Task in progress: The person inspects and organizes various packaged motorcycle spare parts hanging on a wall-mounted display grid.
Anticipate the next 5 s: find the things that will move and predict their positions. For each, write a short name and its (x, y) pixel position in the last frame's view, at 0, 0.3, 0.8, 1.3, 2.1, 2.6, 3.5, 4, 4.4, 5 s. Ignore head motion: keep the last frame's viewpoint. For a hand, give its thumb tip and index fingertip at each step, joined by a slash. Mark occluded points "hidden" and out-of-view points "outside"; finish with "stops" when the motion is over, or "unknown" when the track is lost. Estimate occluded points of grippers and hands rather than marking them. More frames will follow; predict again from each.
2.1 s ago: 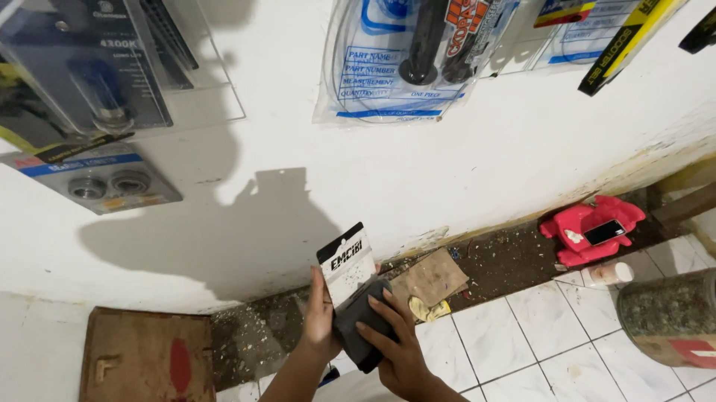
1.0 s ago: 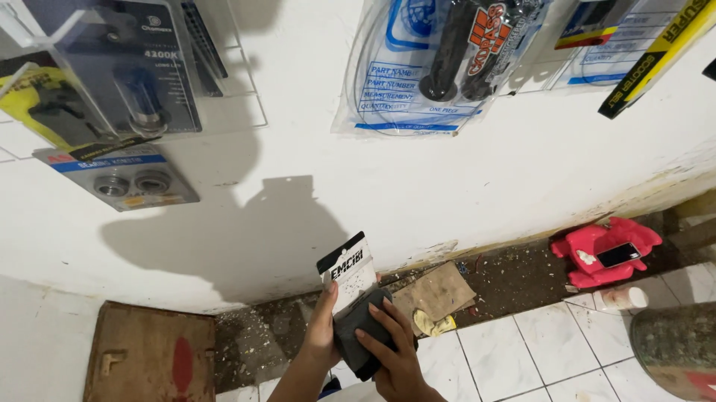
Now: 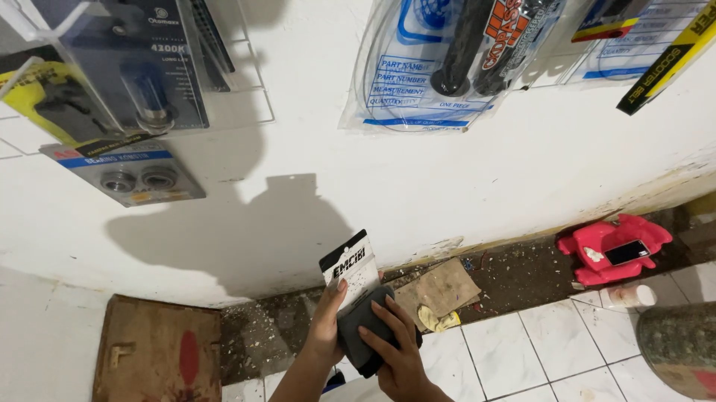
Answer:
left hand: (342, 287)/(359, 277) (343, 288)/(361, 274) (348, 295)/(359, 281) (346, 288)/(364, 274) (346, 286)/(362, 274) (346, 286)/(367, 273) (355, 296)/(354, 279) (348, 287)/(373, 272) (349, 288)/(371, 270) (329, 278)/(366, 264)
right hand: (373, 354)/(358, 332) (374, 355)/(357, 331) (374, 350)/(359, 330) (376, 352)/(360, 330) (376, 349)/(360, 328) (376, 348)/(361, 327) (374, 354)/(362, 333) (384, 357)/(369, 333) (387, 347)/(373, 324) (381, 347)/(366, 329)

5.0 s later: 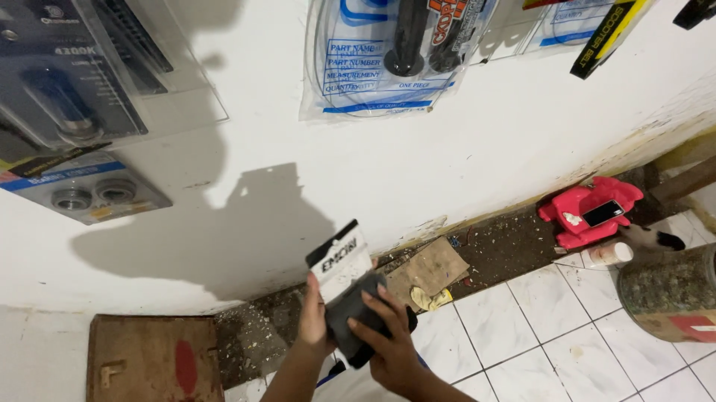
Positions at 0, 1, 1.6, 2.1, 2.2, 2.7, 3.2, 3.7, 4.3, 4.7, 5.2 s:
EMCIBI brake pad package: (348, 275) (358, 271) (351, 269) (349, 274) (342, 274) (325, 282) (339, 260) (349, 235) (349, 232) (350, 233) (341, 247)
dark gray folded cloth: (364, 319) (369, 301) (364, 306) (363, 312) (359, 318) (340, 326) (354, 295) (363, 274) (369, 270) (368, 271) (361, 277)
left hand: (308, 275)/(346, 257) (341, 290)/(362, 270) (315, 269)/(346, 249) (305, 273)/(347, 256) (298, 276)/(337, 257) (274, 285)/(314, 268) (305, 265)/(332, 248) (329, 241)/(348, 223) (336, 241)/(350, 228) (335, 238)/(353, 234) (327, 250)/(345, 240)
right hand: (367, 338)/(349, 322) (363, 314)/(364, 303) (356, 323)/(355, 309) (362, 332)/(353, 317) (362, 341)/(348, 321) (347, 350)/(331, 328) (363, 320)/(347, 296) (371, 296)/(356, 271) (369, 292)/(358, 269) (369, 289)/(365, 263) (369, 292)/(363, 255)

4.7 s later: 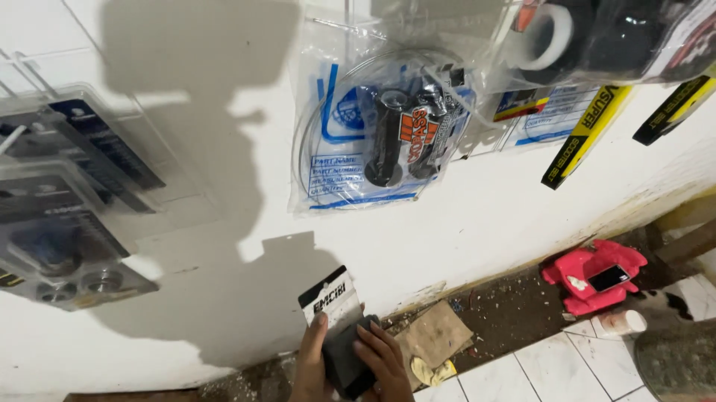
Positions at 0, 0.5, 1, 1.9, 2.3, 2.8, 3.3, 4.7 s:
EMCIBI brake pad package: (336, 312) (327, 324) (353, 321) (371, 318) (364, 352) (364, 346) (372, 325) (364, 315)
dark gray folded cloth: (352, 356) (346, 362) (357, 363) (372, 351) (384, 334) (382, 338) (362, 367) (372, 344)
left hand: (320, 319)/(339, 311) (313, 329)/(332, 315) (316, 335)/(356, 331) (356, 362)/(362, 340) (350, 359)/(369, 336) (350, 358)/(368, 333) (359, 362)/(374, 337) (338, 346)/(360, 323)
right hand: (352, 377)/(349, 346) (354, 377)/(347, 338) (355, 387)/(346, 373) (360, 365)/(368, 355) (385, 351)/(379, 335) (379, 351)/(376, 336) (359, 374)/(358, 366) (368, 355)/(367, 345)

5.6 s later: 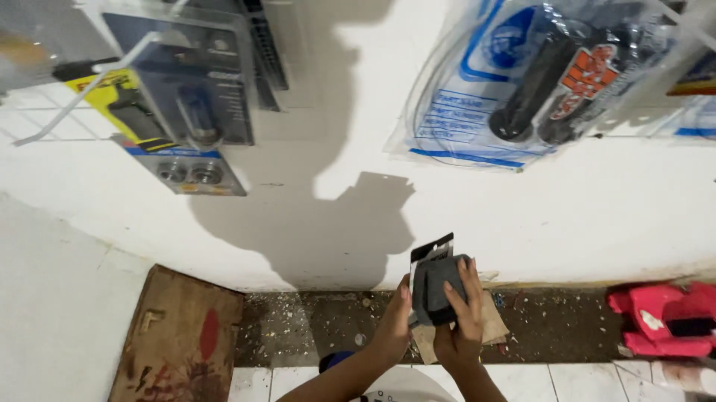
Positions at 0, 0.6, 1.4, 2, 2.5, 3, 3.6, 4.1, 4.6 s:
EMCIBI brake pad package: (428, 270) (411, 270) (414, 282) (396, 277) (391, 275) (386, 281) (371, 293) (369, 287) (366, 295)
dark gray folded cloth: (440, 290) (415, 311) (423, 300) (403, 320) (418, 316) (448, 299) (395, 314) (392, 311) (389, 328)
left hand: (403, 288)/(430, 270) (382, 279)/(405, 261) (377, 292)/(410, 283) (358, 282)/(400, 281) (370, 303)/(379, 276) (380, 289)/(377, 263) (347, 300)/(387, 290) (338, 299)/(386, 276) (332, 294)/(387, 271)
right hand: (438, 305)/(441, 286) (407, 326)/(416, 310) (418, 316)/(415, 299) (404, 331)/(398, 321) (420, 328)/(405, 321) (448, 310)/(450, 290) (395, 328)/(389, 317) (391, 326)/(385, 317) (380, 341)/(380, 333)

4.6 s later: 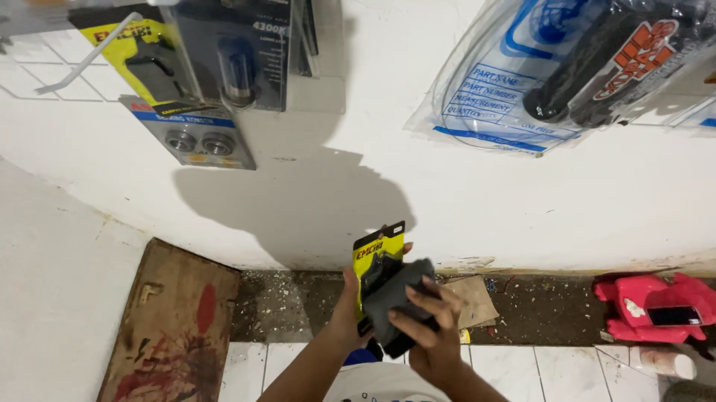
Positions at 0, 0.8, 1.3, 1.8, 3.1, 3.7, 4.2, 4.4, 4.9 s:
EMCIBI brake pad package: (379, 275) (399, 280) (398, 287) (400, 289) (394, 283) (392, 289) (395, 292) (385, 281) (383, 279)
dark gray folded cloth: (401, 308) (408, 311) (420, 301) (425, 298) (407, 327) (420, 303) (431, 297) (412, 327) (419, 326)
left hand: (346, 272)/(400, 252) (379, 262)/(416, 284) (393, 266)/(425, 280) (397, 270)/(426, 268) (379, 273)/(409, 275) (385, 289)/(406, 286) (379, 277)/(409, 279) (362, 266)/(402, 265) (354, 261)/(393, 251)
right hand: (390, 320)/(392, 312) (391, 339)/(399, 328) (398, 339)/(406, 324) (410, 327)/(414, 321) (393, 361)/(399, 352) (400, 334)/(408, 326) (416, 327)/(421, 322) (408, 353)/(407, 350) (416, 349)/(412, 347)

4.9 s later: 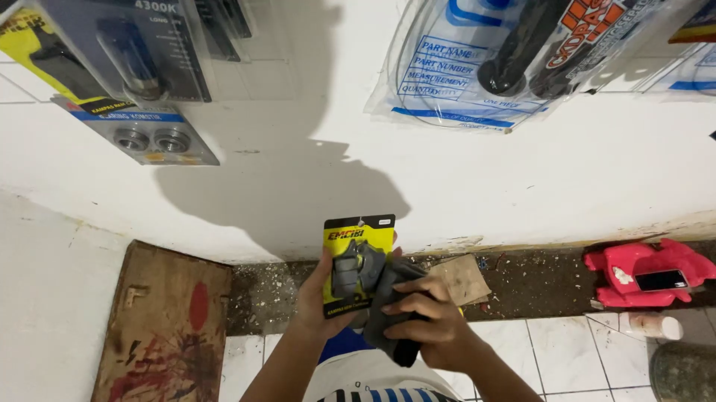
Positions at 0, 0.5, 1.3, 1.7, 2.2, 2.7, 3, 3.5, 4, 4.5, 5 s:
EMCIBI brake pad package: (358, 266) (366, 264) (377, 261) (378, 272) (379, 280) (384, 269) (382, 286) (385, 272) (384, 279) (384, 287) (388, 279)
dark gray folded cloth: (397, 310) (406, 303) (443, 258) (404, 279) (408, 284) (394, 296) (418, 274) (405, 295) (412, 286) (425, 276) (416, 289)
left hand: (327, 250)/(367, 236) (336, 256)/(373, 250) (355, 272)/(367, 262) (359, 282)/(396, 262) (359, 283)/(392, 278) (359, 279)/(395, 265) (360, 290)/(372, 277) (365, 272)/(402, 257) (370, 272)/(401, 256) stops
right hand: (396, 334)/(390, 332) (395, 331)/(399, 324) (436, 278)/(447, 249) (388, 283)/(407, 262) (402, 316)/(405, 276) (372, 311)/(396, 289) (420, 298)/(416, 267) (403, 318)/(400, 292) (412, 307)/(404, 286) (419, 296)/(413, 275) (414, 305)/(407, 286)

